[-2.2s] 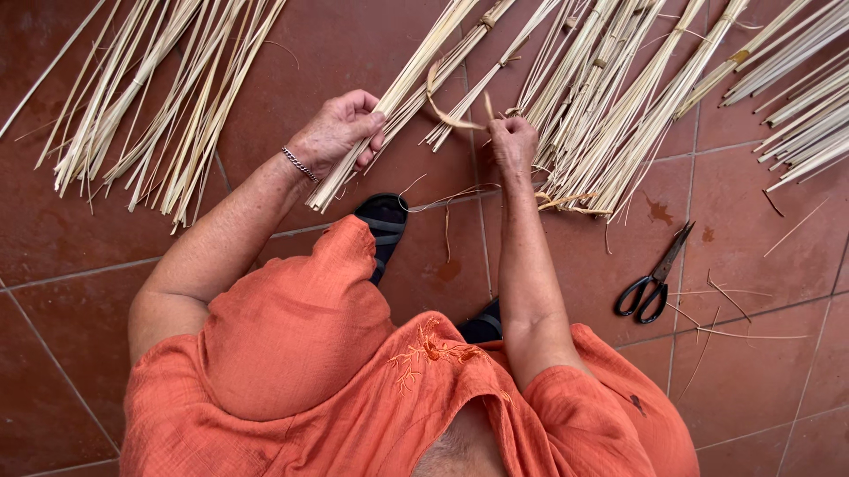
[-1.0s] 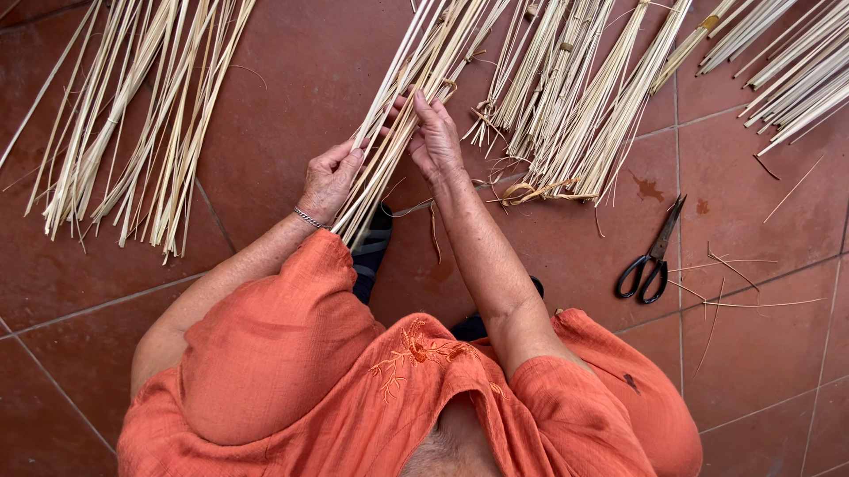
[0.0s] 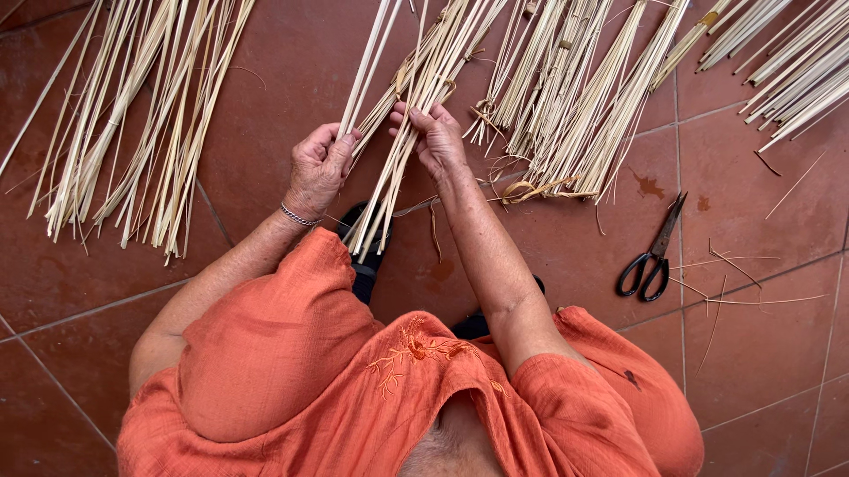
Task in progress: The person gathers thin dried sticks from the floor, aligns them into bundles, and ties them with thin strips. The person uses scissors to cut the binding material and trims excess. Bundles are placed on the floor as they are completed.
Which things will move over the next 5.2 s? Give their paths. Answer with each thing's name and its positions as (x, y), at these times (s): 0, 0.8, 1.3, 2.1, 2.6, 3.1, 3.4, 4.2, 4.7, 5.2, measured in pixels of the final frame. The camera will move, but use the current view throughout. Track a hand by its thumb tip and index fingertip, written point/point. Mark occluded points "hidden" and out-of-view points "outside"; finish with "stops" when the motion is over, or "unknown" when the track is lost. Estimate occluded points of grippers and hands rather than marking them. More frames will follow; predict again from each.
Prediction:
bunch of long pale sticks: (422, 103) outside outside outside outside outside outside outside (400, 73) (408, 70)
few thin white sticks: (365, 73) (387, 4) outside outside outside outside hidden hidden hidden hidden
left hand: (350, 137)/(359, 134) (348, 131)/(363, 124) (447, 40)/(457, 29) (448, 90)/(450, 70) (392, 89)/(398, 81) (371, 102)/(369, 98) (389, 117)/(371, 117) (382, 119)/(376, 122) (371, 115)/(362, 95) (400, 110)/(396, 118)
right hand: (414, 108)/(412, 96) (420, 105)/(417, 100) (416, 103)/(415, 73) outside outside outside outside (411, 133)/(422, 138) (412, 127)/(430, 133) (417, 112)/(423, 118)

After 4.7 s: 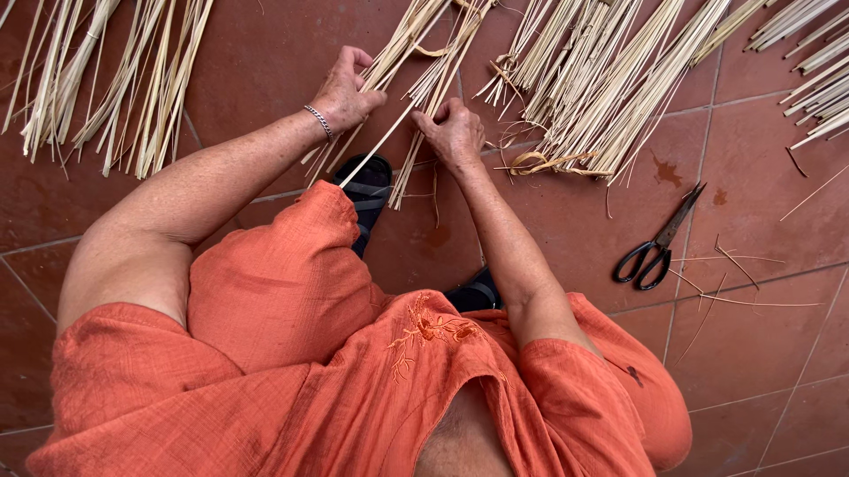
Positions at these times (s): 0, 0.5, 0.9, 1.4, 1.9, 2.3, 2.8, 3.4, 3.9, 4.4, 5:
bunch of long pale sticks: (418, 64) (427, 63) (420, 33) outside outside (237, 19) (198, 63) (261, 15) outside stops
bundle of long cream sticks: hidden hidden hidden outside outside outside outside outside outside outside (484, 48)
long tan binding strip: hidden hidden (437, 10) (437, 10) (437, 10) (437, 10) (437, 10) (437, 10) (437, 10) (440, 3) (501, 14)
left hand: (376, 98)/(367, 73) (410, 97)/(403, 103) (396, 88)/(394, 95) (342, 30)/(351, 53) (256, 59)/(254, 52) (264, 74)/(263, 68) (210, 101)/(199, 96) (278, 88)/(266, 76) (265, 80)/(232, 58) (372, 107)/(370, 101) (442, 65)/(440, 58)
right hand: (420, 114)/(439, 122) (428, 99)/(433, 106) (425, 83)/(414, 80) (461, 16)/outside (426, 59)/(427, 47) (420, 85)/(420, 74) (429, 92)/(428, 86) (425, 106)/(422, 101) (424, 90)/(422, 85) (477, 41)/(461, 41) (495, 36)/(476, 29)

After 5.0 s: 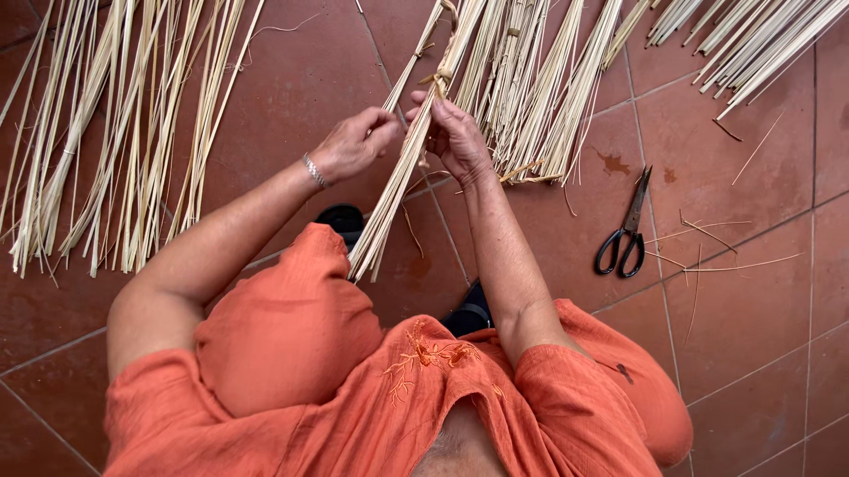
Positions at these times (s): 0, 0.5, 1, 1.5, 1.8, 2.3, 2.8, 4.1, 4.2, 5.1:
bundle of long cream sticks: (424, 117) (415, 112) (413, 108) (414, 113) (414, 113) (431, 91) (431, 92) (431, 72) (426, 74) (418, 90)
long tan binding strip: (438, 82) (426, 100) (421, 90) (423, 97) (422, 97) (426, 96) (427, 96) (425, 93) (423, 97) (425, 90)
left hand: (394, 131)/(392, 125) (410, 132)/(399, 125) (403, 134)/(394, 135) (397, 135)/(397, 139) (401, 111)/(402, 107) (413, 100)/(409, 97) (421, 99)/(419, 95) (412, 102)/(410, 99) (410, 104)/(406, 99) (405, 89)/(406, 91)
right hand: (435, 102)/(418, 98) (438, 125)/(440, 147) (428, 93)/(427, 89) (436, 94)/(433, 101) (436, 93)/(433, 102) (431, 92)/(431, 100) (438, 94)/(434, 102) (430, 93)/(433, 101) (432, 94)/(435, 103) (437, 91)/(437, 95)

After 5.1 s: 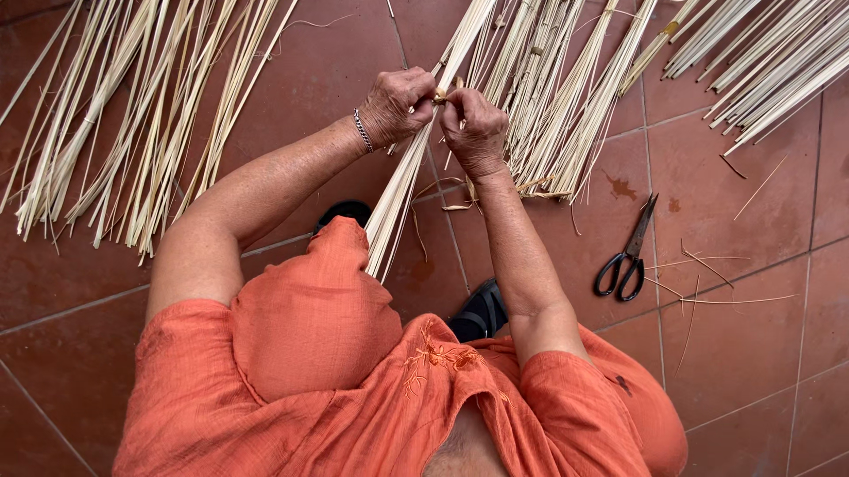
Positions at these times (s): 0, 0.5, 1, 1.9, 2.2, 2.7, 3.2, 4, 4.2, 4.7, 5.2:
bundle of long cream sticks: (438, 95) (433, 89) (439, 81) (432, 97) (433, 97) (421, 96) (434, 87) (413, 67) (406, 74) (368, 33) (260, 118)
long tan binding strip: (442, 95) (440, 88) (440, 88) (437, 89) (441, 89) (458, 73) (458, 73) (456, 36) (535, 88) (528, 151) (522, 196)
slim tied stick bundle: (465, 60) (465, 60) (465, 60) (465, 60) (465, 60) (465, 60) (465, 60) (465, 60) (465, 60) (453, 46) (446, 91)
left hand: (423, 94)/(424, 95) (417, 93)/(415, 89) (427, 110)/(423, 99) (419, 101)/(409, 94) (396, 76)/(406, 95) (400, 150)/(400, 163) (399, 137)/(416, 154) (371, 137)/(375, 143) (362, 138)/(364, 143) (328, 114)/(337, 105) (238, 191)/(243, 198)
right hand: (455, 98)/(454, 101) (456, 95)/(460, 85) (448, 90)/(453, 78) (453, 91)/(457, 82) (484, 82)/(469, 91) (494, 70)/(478, 79) (477, 82)/(474, 104) (519, 52)/(513, 55) (564, 99)/(556, 100) (393, 122)/(390, 86) (432, 132)/(428, 100)

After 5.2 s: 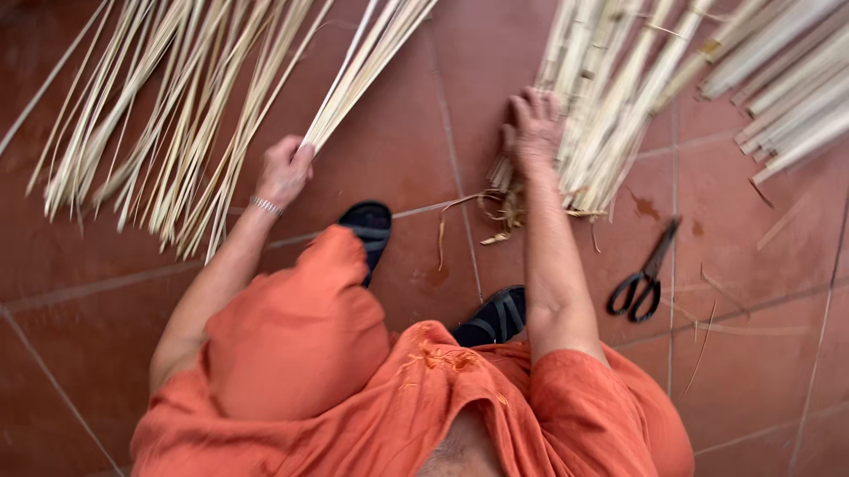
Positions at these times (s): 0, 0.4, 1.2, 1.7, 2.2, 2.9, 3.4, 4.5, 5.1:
bundle of long cream sticks: (356, 77) (391, 85) (466, 56) stops
sheaf of long pale sticks: (113, 106) (113, 106) (113, 106) (113, 106) outside outside outside stops
slim tied stick bundle: (537, 93) (573, 106) hidden hidden hidden hidden hidden hidden hidden
left hand: (310, 144)/(311, 152) (326, 159)/(321, 163) (312, 138)/(315, 129) (273, 21)/outside outside outside outside (374, 4)/outside (535, 156)/(543, 143)
right hand: (508, 131)/(515, 97) (542, 137)/(547, 124) (506, 153)/(509, 143) (471, 165)/(472, 125) (468, 172)/(479, 116) (464, 172)/(482, 114) (462, 173)/(483, 116) (495, 167)/(510, 129) (715, 285)/(741, 264)

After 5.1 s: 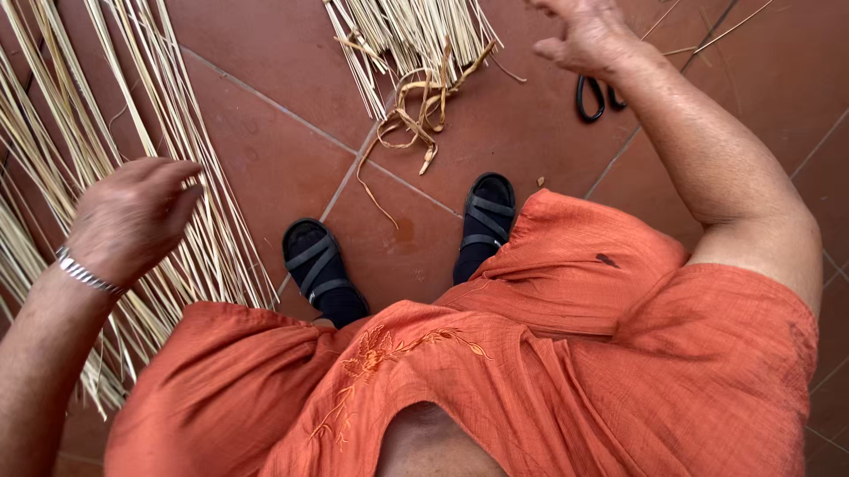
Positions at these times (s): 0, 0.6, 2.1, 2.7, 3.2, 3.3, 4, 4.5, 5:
curled tan binding strip: (427, 93) (449, 71) outside outside stops
long tan binding strip: (414, 119) (411, 97) outside (678, 5) stops
thick tied bundle of short sticks: (391, 27) (391, 27) (391, 27) outside outside outside outside outside (285, 3)
bunch of short cream sticks: (361, 40) (361, 40) (361, 40) outside outside outside outside stops
flared bundles of thin short sticks: (451, 27) (451, 27) (451, 27) outside outside outside outside stops
left hand: (194, 193)/(196, 174) (377, 123)/(370, 108) (395, 46)/(389, 44) outside (346, 26)/(325, 5) (323, 26)/(308, 12) (260, 25)/(238, 6) (309, 23)/(306, 21) (284, 38)/(281, 43)
right hand: (536, 51)/(534, 6) (468, 71)/(453, 63) outside outside (405, 49)/(398, 20) (433, 46)/(433, 27) (471, 28)/(484, 10) (458, 35)/(463, 13) (475, 22)/(478, 20)

